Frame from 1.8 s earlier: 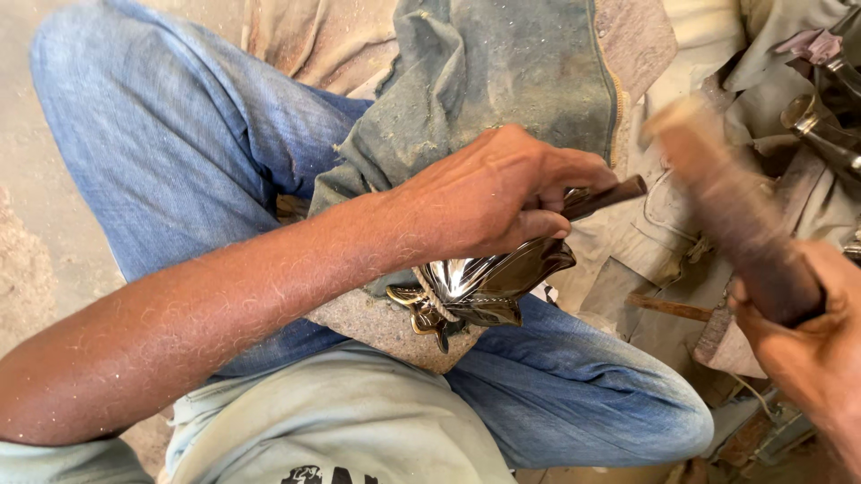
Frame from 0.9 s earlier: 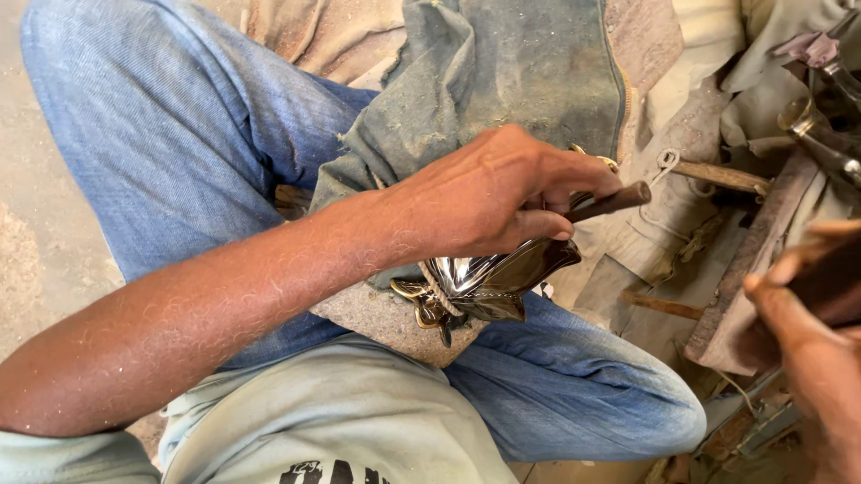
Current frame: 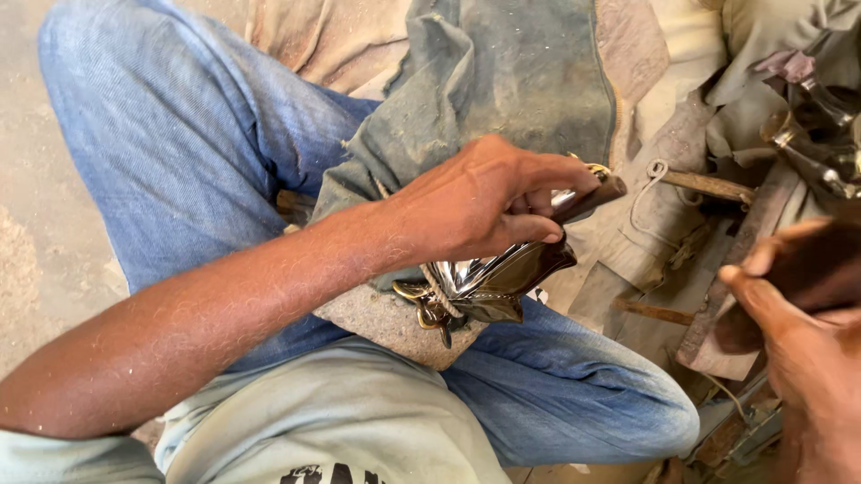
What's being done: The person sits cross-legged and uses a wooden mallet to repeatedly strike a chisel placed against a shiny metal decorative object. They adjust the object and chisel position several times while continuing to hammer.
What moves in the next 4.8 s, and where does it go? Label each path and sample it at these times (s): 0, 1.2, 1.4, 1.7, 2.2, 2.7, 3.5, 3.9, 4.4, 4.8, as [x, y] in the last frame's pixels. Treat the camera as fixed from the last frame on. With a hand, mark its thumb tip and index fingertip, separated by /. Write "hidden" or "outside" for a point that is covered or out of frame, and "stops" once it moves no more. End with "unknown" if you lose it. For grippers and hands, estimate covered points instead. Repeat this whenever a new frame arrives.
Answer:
wooden mallet stick: [821, 276] [815, 241] [825, 220] [723, 211] [701, 189] [774, 175] [729, 215] [791, 257] [719, 223] [789, 276]
dark metal chisel: [584, 203] [582, 193] [567, 189] [582, 197] [566, 204] [567, 212] [567, 209] [568, 218] stops
left hand: [556, 234]/[593, 176] [556, 231]/[590, 169] [550, 226]/[568, 169] [551, 234]/[585, 171] [546, 236]/[581, 176] [547, 242]/[586, 183] [537, 242]/[571, 183] [540, 253]/[580, 195] [537, 251]/[566, 191] [544, 255]/[581, 192]
right hand: [738, 281]/[763, 277] [740, 264]/[766, 240] [754, 250]/[763, 253] [731, 261]/[752, 256] [731, 261]/[740, 252] [707, 275]/[735, 260] [706, 279]/[732, 258] [702, 273]/[726, 242] [705, 286]/[726, 276] [710, 277]/[738, 256]

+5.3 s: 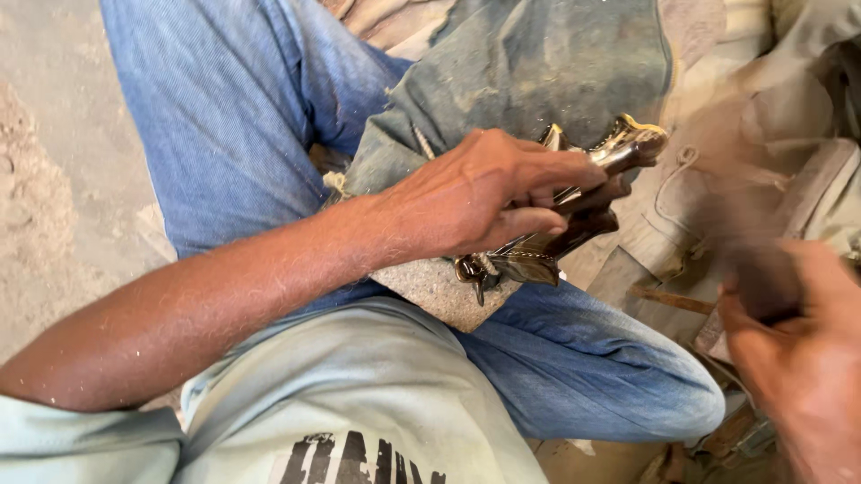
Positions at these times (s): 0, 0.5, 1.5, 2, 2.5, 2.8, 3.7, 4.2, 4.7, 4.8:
wooden mallet stick: [740, 222] [710, 205] [823, 269] [712, 263] [701, 223] [757, 239] [740, 288] [716, 295] [705, 286] [701, 283]
dark metal chisel: [587, 200] [576, 202] [562, 203] [573, 227] [565, 218] [559, 227] [454, 214] [519, 318] [554, 172] [566, 168]
left hand: [558, 236]/[600, 166] [552, 234]/[594, 171] [546, 236]/[583, 174] [540, 251]/[585, 204] [542, 242]/[584, 184] [541, 250]/[584, 203] [462, 261]/[443, 243] [523, 337]/[539, 318] [553, 225]/[536, 210] [571, 231]/[549, 218]
right hand: [725, 279]/[746, 273] [733, 280]/[751, 256] [727, 276]/[738, 273] [715, 295]/[739, 287] [735, 301]/[744, 290] [735, 304]/[771, 300] [663, 278]/[697, 266] [646, 291]/[676, 277] [630, 297]/[651, 275] [629, 298]/[647, 275]

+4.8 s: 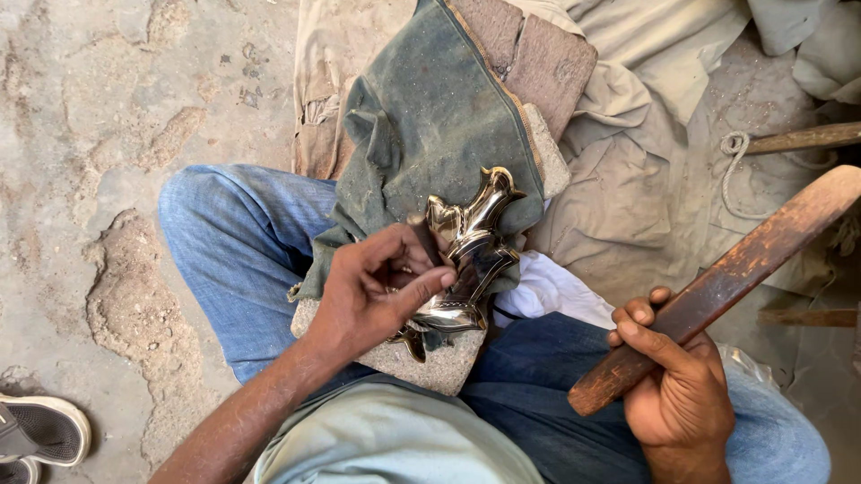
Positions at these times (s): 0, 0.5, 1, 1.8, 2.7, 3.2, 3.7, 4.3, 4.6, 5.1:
wooden mallet stick: [720, 286] [665, 338] [671, 306] [671, 289] [678, 259] [685, 349] [740, 322] [694, 459] [616, 431] [675, 419]
dark metal chisel: [426, 243] [418, 349] outside [361, 245] [480, 272] [498, 268] [509, 287] [537, 318] [536, 344] [537, 286]
left hand: [454, 284]/[434, 281] outside outside [373, 271]/[375, 245] [467, 300]/[480, 274] [486, 301]/[502, 249] [487, 313]/[515, 264] [503, 317]/[547, 308] [506, 317]/[546, 326] [509, 311]/[551, 270]
right hand: [632, 326]/[657, 296] [630, 333]/[659, 311] [617, 314]/[645, 291] [615, 311]/[637, 283] [591, 302]/[618, 281] [635, 351]/[674, 314] [668, 422]/[694, 409] [583, 442]/[610, 442] [567, 456]/[600, 456] [580, 459]/[621, 422]

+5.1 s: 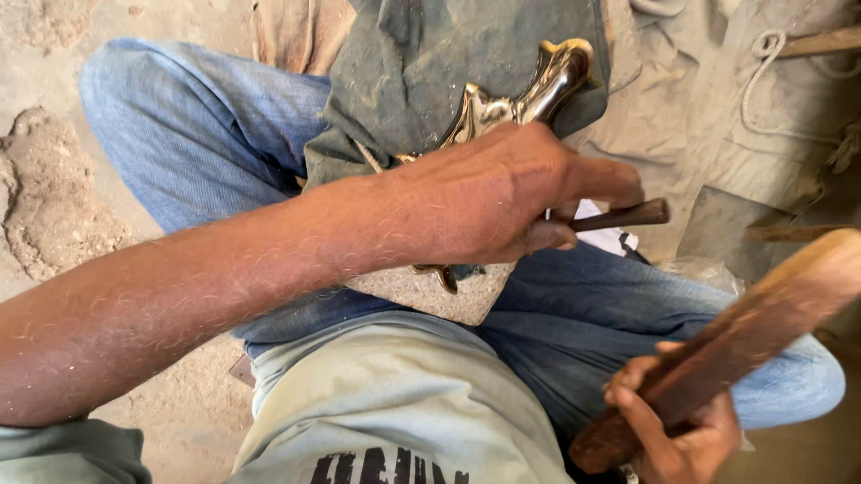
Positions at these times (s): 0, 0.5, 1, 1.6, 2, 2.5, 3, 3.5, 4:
wooden mallet stick: [727, 350] [679, 330] [733, 299] [718, 219] outside [705, 261] [737, 298] [757, 403] [778, 376]
dark metal chisel: [612, 218] [611, 244] [602, 232] [551, 193] [529, 193] [559, 221] [601, 268] [596, 307] [598, 208]
left hand: [570, 249]/[634, 198] [569, 244]/[646, 222] [563, 240]/[636, 204] [533, 231]/[553, 169] [523, 233]/[526, 185] [533, 247]/[559, 203] [558, 257]/[610, 251] [576, 285]/[598, 286] [558, 243]/[615, 189]
right hand: [618, 391]/[662, 353] [607, 389]/[658, 342] [639, 370]/[682, 319] [731, 292]/[749, 294] [754, 287]/[771, 284] [724, 332]/[755, 294] [622, 351]/[664, 336] [591, 343]/[631, 342] [668, 359]/[745, 317]

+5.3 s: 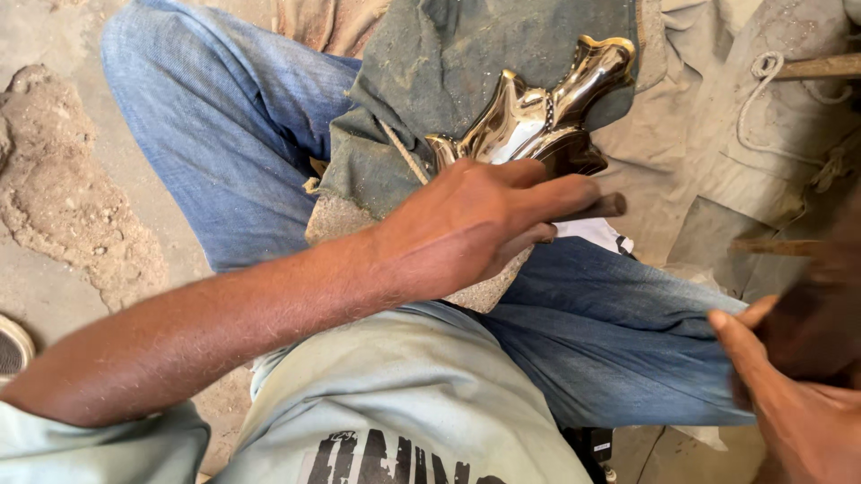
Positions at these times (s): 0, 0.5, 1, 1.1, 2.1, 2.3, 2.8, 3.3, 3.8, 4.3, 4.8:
wooden mallet stick: [814, 316] [768, 248] [848, 356] [819, 377] [692, 322] [710, 310] [762, 248] [766, 221] [775, 200] [807, 343] [797, 367]
dark metal chisel: [587, 210] [556, 203] [573, 195] [586, 211] [622, 279] [616, 280] [607, 227] [529, 211] [484, 226] [589, 210] [609, 246]
left hand: [550, 245]/[601, 190] [534, 238]/[557, 184] [545, 236]/[580, 172] [556, 244]/[603, 188] [615, 258]/[611, 255] [618, 260]/[607, 254] [565, 221]/[611, 209] [518, 243]/[529, 197] [512, 243]/[511, 212] [551, 241]/[610, 184] [561, 241]/[610, 225]
right hand: [714, 320]/[738, 300] [755, 329]/[771, 327] [768, 340]/[814, 302] [749, 359]/[835, 302] [609, 353]/[648, 345] [605, 345]/[645, 340] [647, 331]/[714, 294] [772, 327]/[789, 302] [784, 315]/[800, 291] [697, 354]/[760, 321] [656, 353]/[700, 334]

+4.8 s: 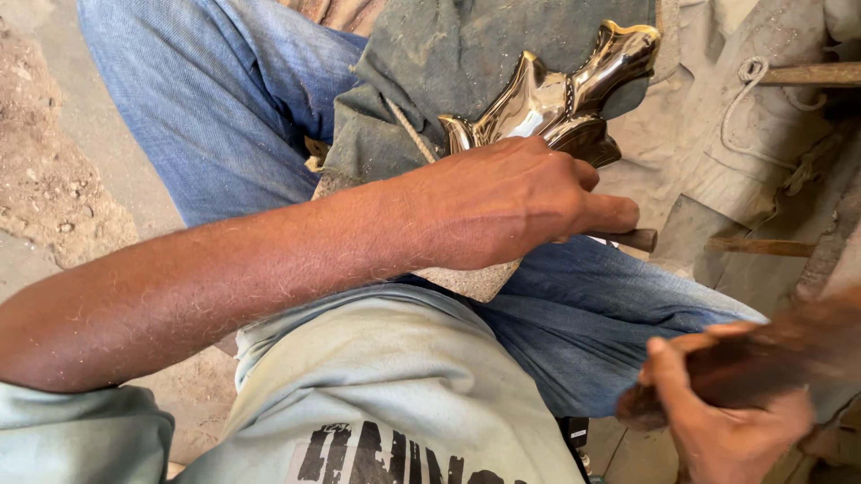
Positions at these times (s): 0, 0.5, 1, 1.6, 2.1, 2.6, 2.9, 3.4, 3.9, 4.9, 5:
wooden mallet stick: [767, 356] [734, 387] [672, 329] [807, 177] [681, 201] [738, 206] [791, 356] [721, 360] [726, 295] [766, 242] [647, 256]
dark metal chisel: [620, 237] [617, 262] [605, 293] [484, 179] [485, 191] [521, 211] [581, 209] [600, 245] [607, 229] [511, 208] hidden
left hand: [573, 229]/[622, 217] [600, 232]/[630, 234] [609, 270]/[608, 269] [508, 211]/[489, 166] [512, 209]/[489, 185] [523, 222]/[536, 184] [549, 233]/[600, 195] [575, 221]/[619, 224] [563, 218]/[619, 205] [509, 229]/[517, 193] [507, 228]/[513, 196]
right hand: [640, 342]/[681, 326] [610, 345]/[655, 333] [581, 323]/[631, 323] [725, 305]/[777, 234] [777, 234]/[786, 164] [776, 288]/[777, 257] [695, 346]/[732, 327] [593, 355]/[638, 341] [637, 343]/[673, 337] [734, 337]/[756, 281] [727, 331]/[748, 276]

